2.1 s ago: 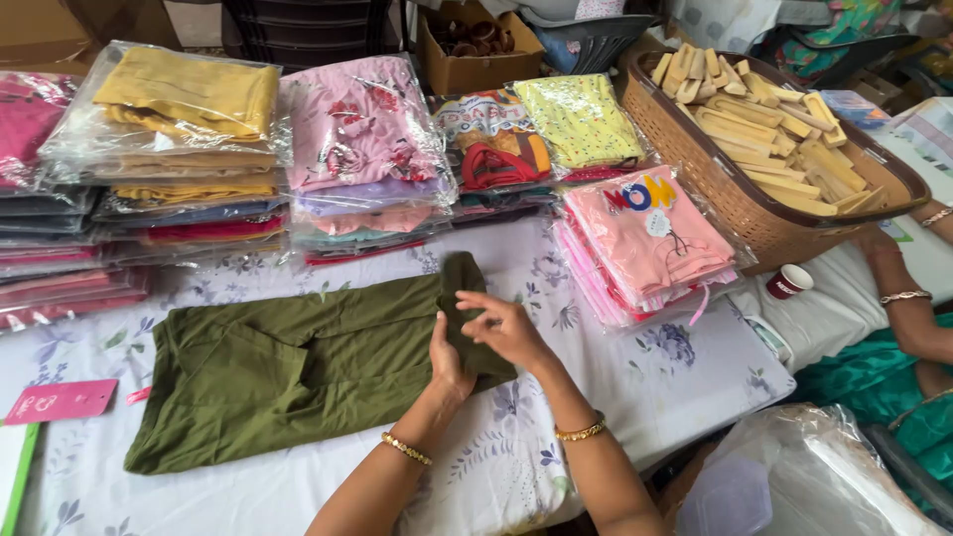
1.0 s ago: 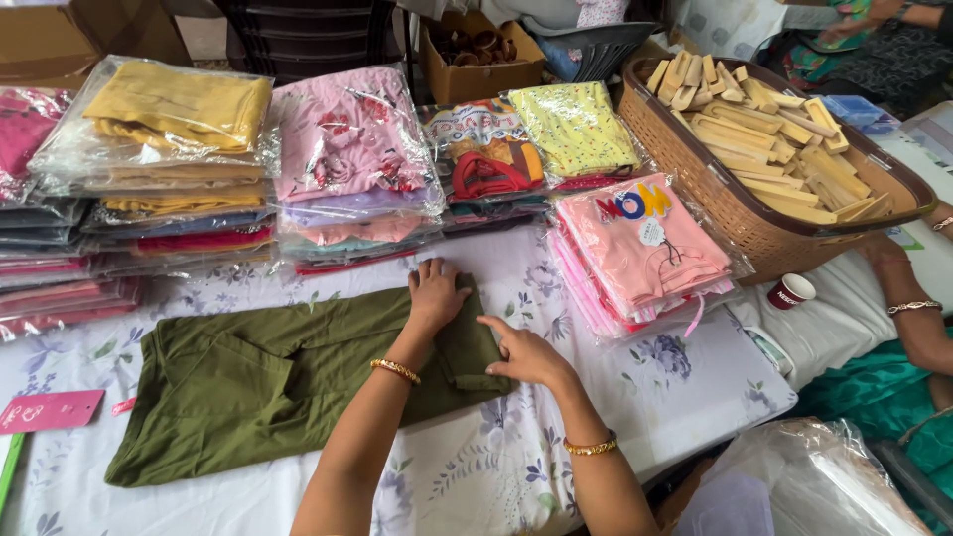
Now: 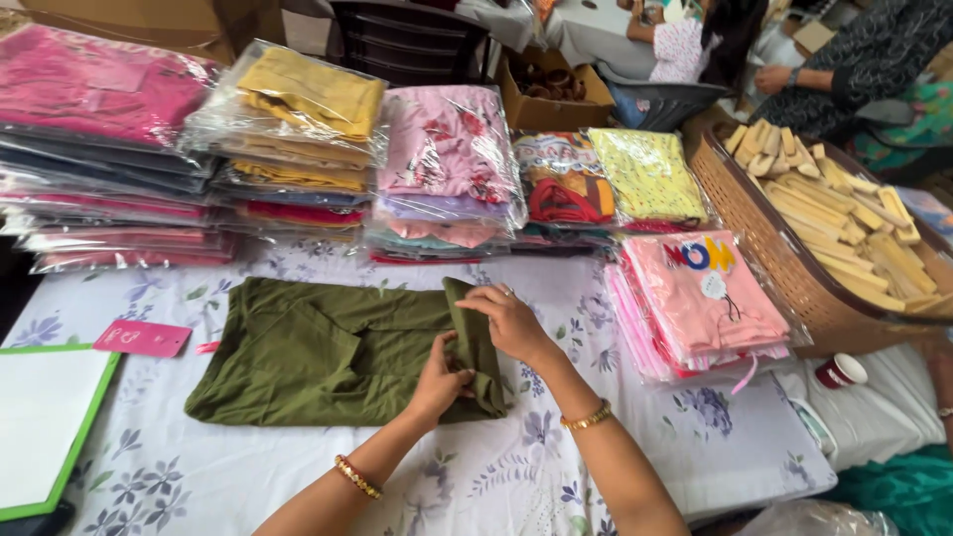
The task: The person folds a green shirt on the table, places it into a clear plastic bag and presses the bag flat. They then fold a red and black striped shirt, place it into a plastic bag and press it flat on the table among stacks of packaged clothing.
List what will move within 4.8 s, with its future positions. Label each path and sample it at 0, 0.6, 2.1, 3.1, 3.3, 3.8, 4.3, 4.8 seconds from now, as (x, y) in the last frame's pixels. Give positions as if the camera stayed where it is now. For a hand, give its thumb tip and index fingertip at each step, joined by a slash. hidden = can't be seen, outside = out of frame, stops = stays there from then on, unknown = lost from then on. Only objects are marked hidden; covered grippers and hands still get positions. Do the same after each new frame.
olive green sunflower shirt: (351, 353) (335, 351) (372, 334) (451, 358) (455, 364) (457, 362) (454, 364) (455, 356)
left hand: (472, 372)/(459, 333) (413, 386)/(418, 364) (267, 332)/(265, 317) (386, 374)/(396, 356) (397, 289)/(398, 277) (400, 287)/(389, 263) (426, 297)/(426, 271) (415, 371)/(425, 328)
right hand: (489, 316)/(460, 300) (423, 283)/(415, 276) (453, 305)/(450, 276) (524, 355)/(522, 345) (498, 305)/(503, 287) (505, 296)/(511, 279) (476, 303)/(479, 278) (488, 364)/(483, 327)

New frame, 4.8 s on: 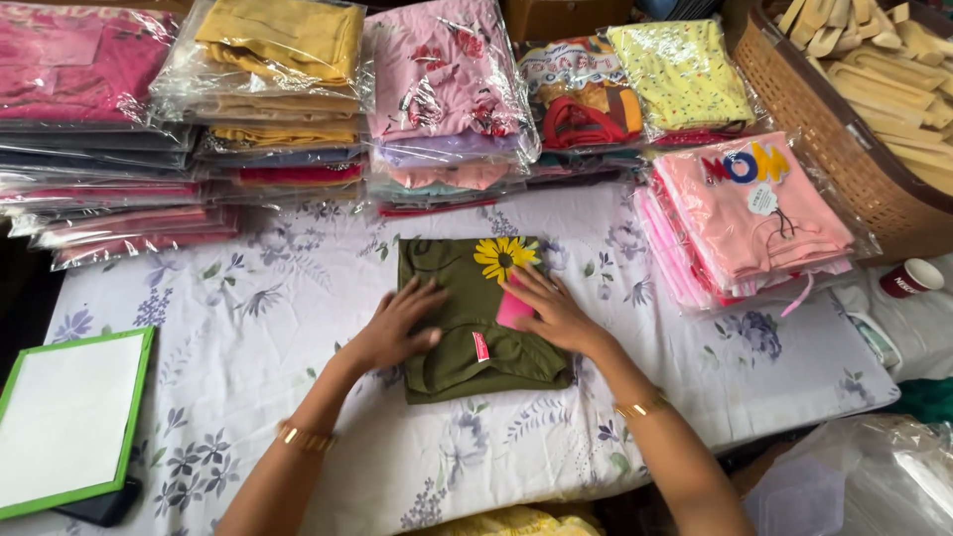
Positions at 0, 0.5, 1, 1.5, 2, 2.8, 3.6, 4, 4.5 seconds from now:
left hand: (440, 338)/(444, 292) (407, 389)/(413, 374) (400, 353)/(410, 341) (413, 261)/(409, 239) (402, 254)/(411, 237) (435, 288)/(433, 252) (408, 386)/(416, 369) (404, 396)/(413, 373) (393, 399)/(404, 382)
right hand: (514, 321)/(506, 283) (559, 365)/(550, 355) (581, 357)/(567, 344) (547, 242)/(553, 224) (538, 243)/(540, 226) (489, 292)/(488, 251) (523, 378)/(520, 327) (545, 386)/(544, 336) (543, 394)/(547, 336)

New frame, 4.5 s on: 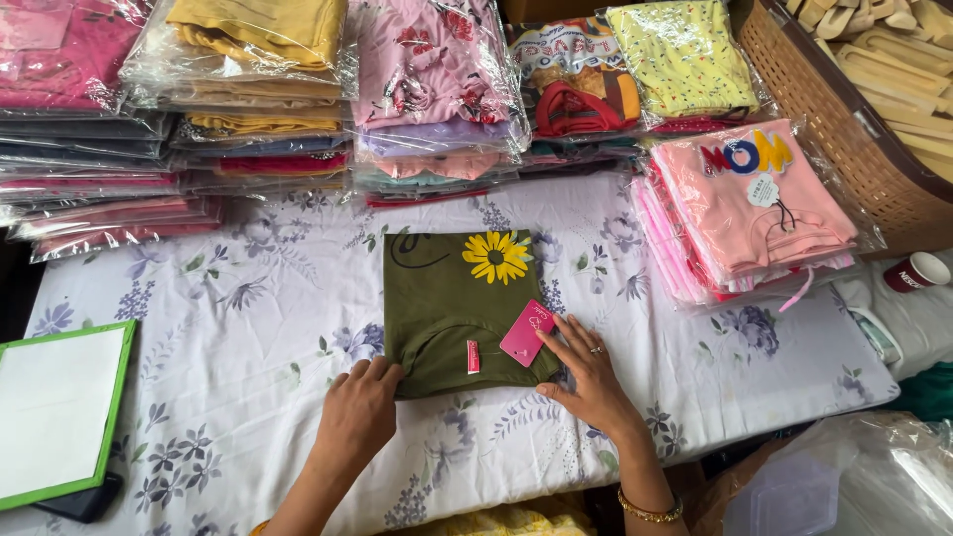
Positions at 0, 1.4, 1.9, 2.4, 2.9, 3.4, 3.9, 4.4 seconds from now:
left hand: (384, 393)/(395, 376) (464, 354)/(465, 306) (460, 344)/(445, 284) (462, 351)/(463, 299) stops
right hand: (537, 388)/(542, 330) (558, 327)/(533, 316) (490, 261)/(494, 229) (489, 366)/(491, 310) (811, 437)/(879, 428) (759, 469)/(807, 445) (892, 307)/(915, 283) outside

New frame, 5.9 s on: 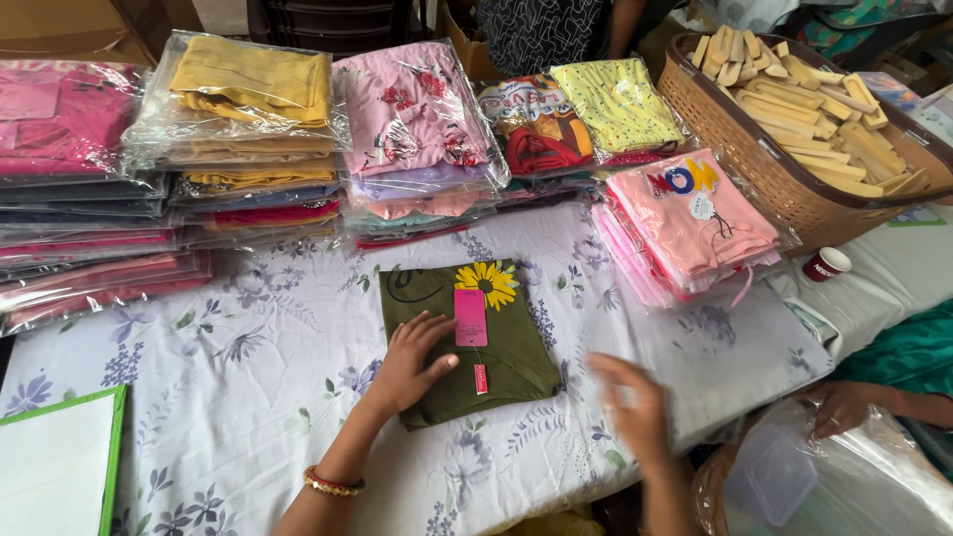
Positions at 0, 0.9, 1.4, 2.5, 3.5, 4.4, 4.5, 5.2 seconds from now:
olive green sunflower shirt: (468, 341) (468, 341) (473, 340) (503, 336) (495, 333) (453, 405) (450, 392) (454, 350)
clear plastic bag: (640, 350) (315, 340) (290, 350) (291, 365) (291, 369) (396, 330) (391, 318) (393, 291)
left hand: (456, 366)/(452, 325) (248, 307)/(225, 243) (407, 372)/(398, 322) (409, 378)/(404, 327) (401, 372)/(393, 357) (413, 363)/(408, 362) (414, 364)/(410, 362) (455, 401)/(447, 338)
right hand: (600, 376)/(592, 358) (575, 353)/(579, 326) (515, 342)/(527, 299) (479, 408)/(488, 345) (560, 373)/(543, 333) (500, 412)/(466, 385) (498, 405)/(467, 372) (494, 377)/(485, 336)

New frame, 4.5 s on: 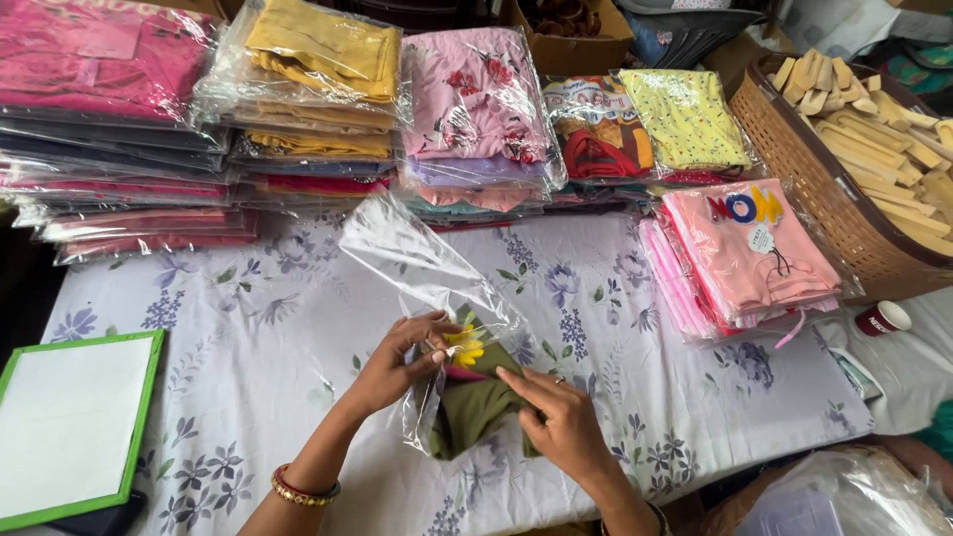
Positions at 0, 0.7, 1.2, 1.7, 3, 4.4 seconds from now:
olive green sunflower shirt: (479, 390) (486, 348) (483, 359) (462, 356) (461, 372) (397, 339)
clear plastic bag: (429, 305) (440, 280) (435, 278) (403, 281) (383, 295) (357, 313)
left hand: (445, 355)/(442, 353) (485, 400)/(486, 336) (449, 398)/(481, 326) (435, 369)/(463, 337) (447, 393)/(469, 357) (448, 384)/(471, 345)
right hand: (524, 410)/(499, 372) (521, 381)/(519, 338) (511, 383)/(507, 340) (500, 364)/(501, 322) (456, 409)/(450, 348) (376, 378)/(350, 327)

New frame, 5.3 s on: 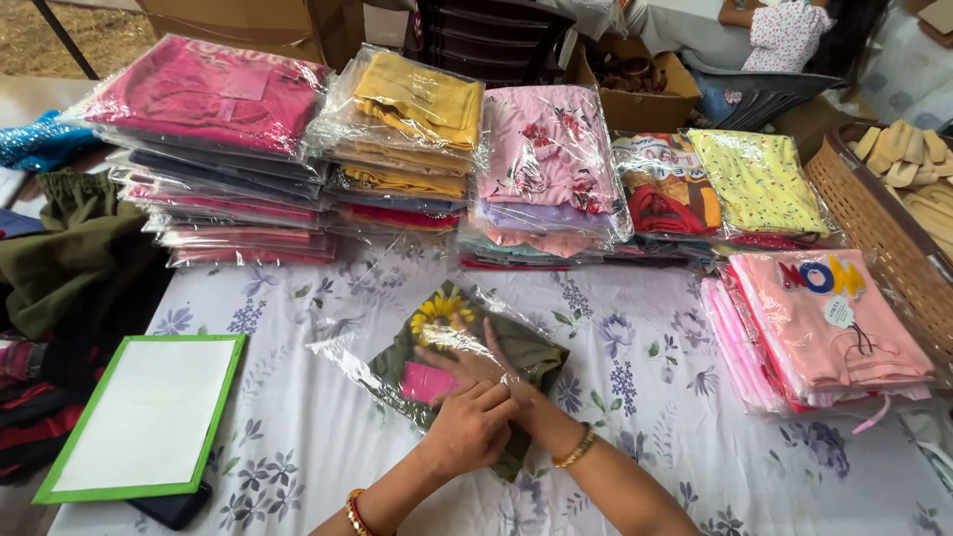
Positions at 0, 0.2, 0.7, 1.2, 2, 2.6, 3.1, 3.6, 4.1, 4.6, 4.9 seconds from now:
olive green sunflower shirt: (465, 372) (441, 353) (432, 349) (425, 353) (422, 338) (431, 349) (429, 351) (429, 351) (441, 355) (449, 385) (527, 393)
clear plastic bag: (424, 339) (426, 341) (428, 339) (430, 346) (447, 353) (455, 376) (459, 373) (453, 377) (468, 385) (469, 411) (533, 417)
left hand: (502, 429)/(527, 405) (502, 431)/(522, 408) (514, 436)/(533, 415) (508, 436)/(530, 423) (510, 429)/(529, 408) (485, 378)/(484, 351) (485, 391)/(478, 344) (407, 401)/(369, 348) (432, 404)/(417, 340) (424, 420)/(403, 357) (484, 403)/(487, 340)
right hand: (434, 405)/(419, 351) (401, 384)/(392, 325) (396, 382)/(389, 330) (384, 377)/(379, 328) (393, 357)/(383, 309) (435, 378)/(417, 336) (587, 425)/(570, 407) (556, 370)/(553, 329) (634, 453)/(629, 428) (582, 416)/(576, 380) (626, 502)/(621, 458)

